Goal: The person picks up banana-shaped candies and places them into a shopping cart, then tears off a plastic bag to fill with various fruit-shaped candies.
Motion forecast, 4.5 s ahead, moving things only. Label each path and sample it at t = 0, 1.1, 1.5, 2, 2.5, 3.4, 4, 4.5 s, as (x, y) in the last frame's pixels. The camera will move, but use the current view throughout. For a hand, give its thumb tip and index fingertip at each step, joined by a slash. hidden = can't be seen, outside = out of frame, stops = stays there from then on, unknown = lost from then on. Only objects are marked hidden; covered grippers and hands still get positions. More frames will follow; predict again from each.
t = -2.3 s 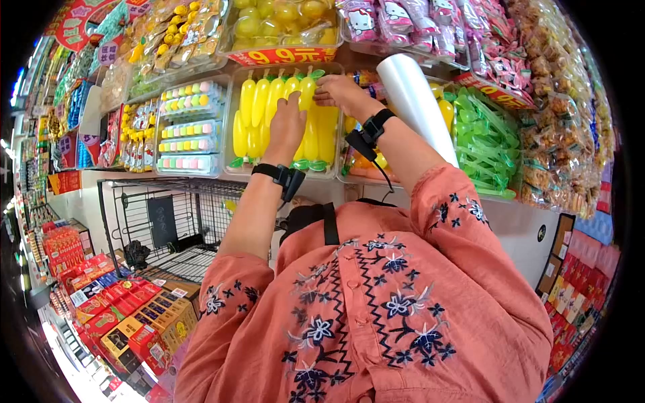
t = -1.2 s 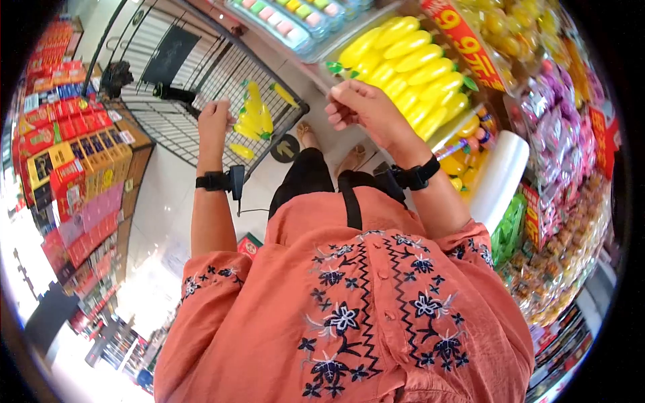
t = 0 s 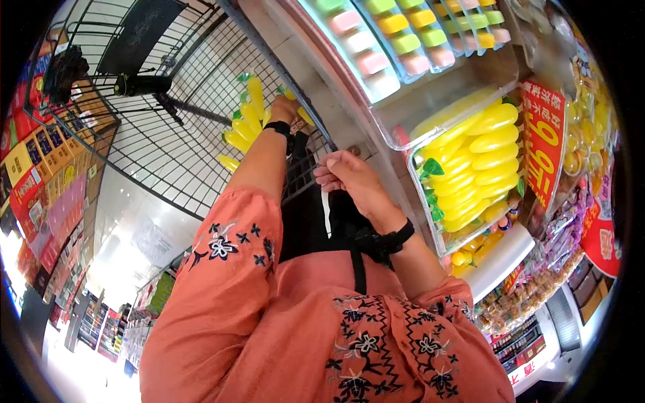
yellow banana-shaped candy with green leaf: (300, 111) (276, 171) (482, 358) (499, 345) outside (505, 347) (512, 301) (512, 267)
left hand: (304, 99)/(295, 102) (246, 125)/(257, 107) (476, 298)/(485, 283) (511, 313)/(508, 297) outside (521, 345)/(513, 331) (525, 300)/(520, 283) (515, 273)/(516, 252)
right hand: (331, 160)/(322, 163) (385, 219)/(367, 210) (520, 287)/(517, 255) (528, 317)/(529, 306) (529, 343)/(522, 337) (536, 322)/(528, 313) (533, 289)/(531, 277) (531, 263)/(527, 256)

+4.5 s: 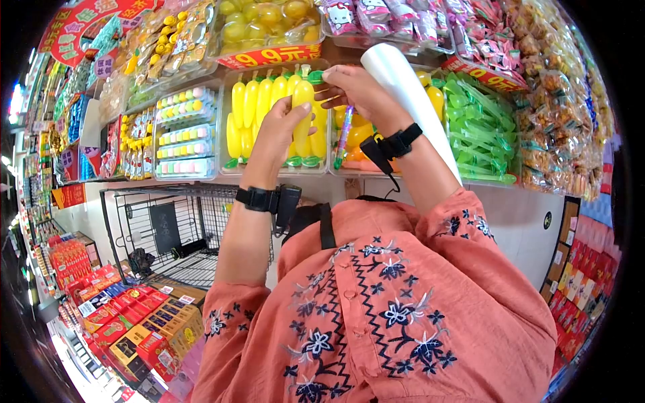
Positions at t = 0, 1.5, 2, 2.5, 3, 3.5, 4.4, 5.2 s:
yellow banana-shaped candy with green leaf: (302, 109) (310, 91) (311, 90) (305, 95) stops
yellow banana-shaped candy with green leaf: (231, 254) (231, 254) (231, 254) (231, 254) (231, 254) (231, 254) (275, 257) (244, 255)
left hand: (308, 104)/(306, 98) (310, 111)/(298, 95) (309, 109)/(305, 91) (278, 125)/(265, 111) (204, 182)/(199, 178) (208, 238)/(211, 238) (272, 257)/(269, 256) (245, 249)/(249, 253)
right hand: (325, 72)/(320, 78) (327, 75)/(326, 75) (328, 77)/(327, 75) (324, 86)/(318, 78) (286, 87)/(283, 83) (217, 197)/(221, 199) (233, 216)/(238, 219) (228, 224)/(234, 226)

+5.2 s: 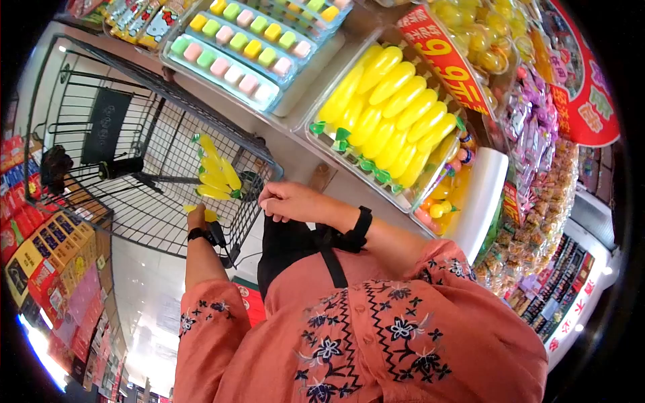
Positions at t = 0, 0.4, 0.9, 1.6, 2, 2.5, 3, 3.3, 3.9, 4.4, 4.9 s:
yellow banana-shaped candy with green leaf: (202, 213) (171, 201) (454, 233) (468, 220) (465, 197) (444, 182) (429, 167) (428, 165) stops
left hand: (203, 203)/(204, 208) (168, 200)/(173, 191) (437, 225)/(438, 210) (464, 226)/(456, 199) (467, 201)/(460, 186) (441, 190)/(432, 179) (419, 173)/(405, 149) (416, 176)/(401, 154) (413, 175)/(401, 160) (421, 184)/(413, 160) (418, 177)/(414, 152)
right hand: (263, 204)/(262, 206) (327, 201)/(314, 200) (471, 207)/(450, 186) (486, 207)/(475, 208) (482, 198)/(466, 181) (447, 209)/(437, 204) (433, 209)/(427, 202) (428, 207)/(423, 201) (424, 203)/(416, 196) (420, 201)/(413, 197) (425, 203)/(416, 203)

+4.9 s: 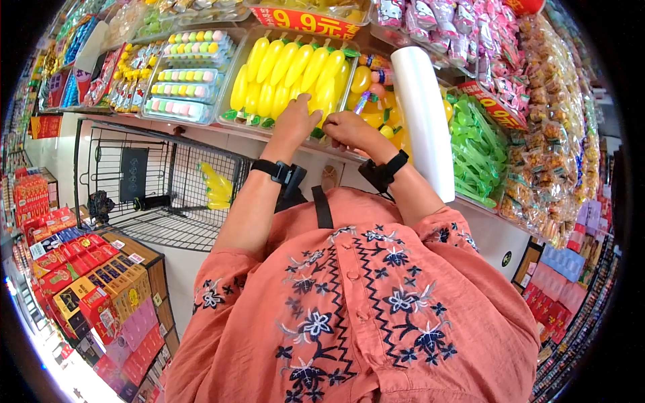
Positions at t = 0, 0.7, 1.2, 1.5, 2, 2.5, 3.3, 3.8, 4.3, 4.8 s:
yellow banana-shaped candy with green leaf: hidden hidden (226, 186) (226, 186) (225, 179) (227, 180) (142, 138) (168, 101) (209, 83) (229, 77)
left hand: (319, 112)/(308, 96) (192, 132)/(190, 132) (191, 194)/(194, 196) (221, 189)/(220, 191) (231, 181)/(228, 186) (232, 182)/(228, 188) (139, 144)/(148, 129) (168, 102)/(179, 93) (202, 85)/(215, 83) (224, 79)/(233, 77)
right hand: (326, 127)/(326, 134) (294, 72)/(290, 77) (213, 150)/(216, 153) (213, 166)/(217, 170) (225, 166)/(228, 169) (231, 165)/(234, 170) (180, 139)/(179, 136) (211, 109)/(211, 88) (254, 85)/(251, 96) (280, 81)/(274, 91)

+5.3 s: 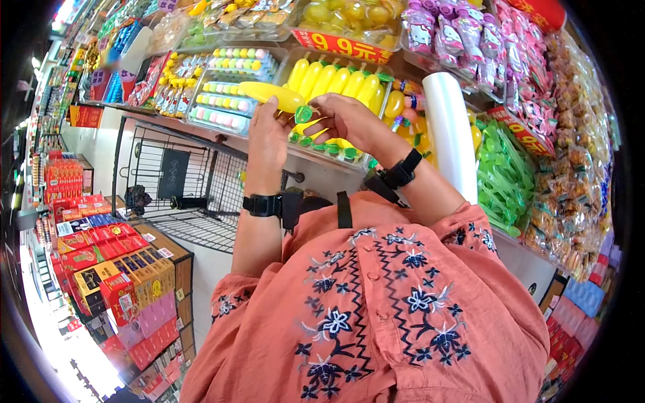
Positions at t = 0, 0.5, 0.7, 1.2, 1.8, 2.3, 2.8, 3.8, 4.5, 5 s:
yellow banana-shaped candy with green leaf: (273, 96) (278, 98) (280, 99) (287, 102) (317, 125) (322, 129) (320, 123) (308, 101) (336, 116) (342, 119)
left hand: (271, 98)/(279, 92) (272, 103)/(285, 90) (272, 103)/(288, 91) (277, 101)/(294, 92) (294, 125)/(307, 124) (321, 136)/(320, 130) (319, 134)/(315, 125) (292, 92)/(298, 95) (338, 114)/(332, 117) (342, 123)/(335, 120)
right hand: (321, 98)/(309, 106) (316, 104)/(301, 111) (316, 106)/(306, 113) (322, 111)/(317, 117) (344, 88)/(346, 96) (347, 107)/(343, 102) (350, 107)/(344, 103) (340, 112)/(343, 118) (366, 119)/(363, 114) (365, 123)/(360, 108)

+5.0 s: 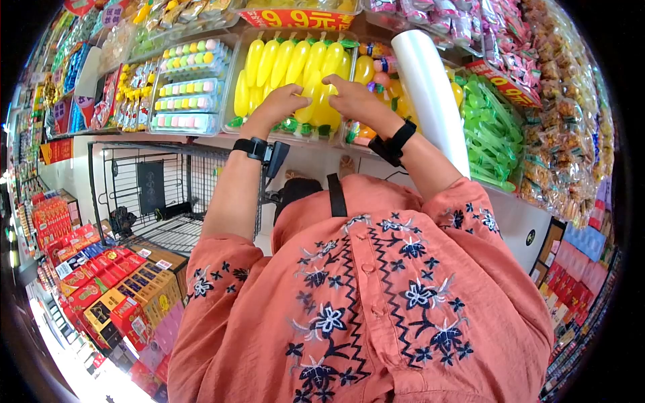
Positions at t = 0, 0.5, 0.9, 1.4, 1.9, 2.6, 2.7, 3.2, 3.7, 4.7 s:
yellow banana-shaped candy with green leaf: (324, 107) (324, 107) (330, 102) (331, 97) (334, 102) (336, 89) (335, 91) (331, 103) (330, 102) (325, 98)
left hand: (310, 100)/(302, 98) (318, 107)/(306, 101) (332, 124)/(310, 113) (332, 121)/(314, 109) (332, 113)/(315, 109) (317, 103)/(310, 101) (313, 108)/(310, 108) (311, 120)/(305, 122) (306, 125)/(290, 119) (305, 119)/(301, 114)
right hand: (334, 97)/(326, 81) (330, 96)/(326, 87) (331, 93)/(325, 84) (334, 88)/(336, 78) (325, 87)/(337, 92) (331, 76)/(339, 79) (329, 79)/(337, 81) (327, 91)/(339, 96) (328, 96)/(342, 76) (345, 61)/(341, 58)

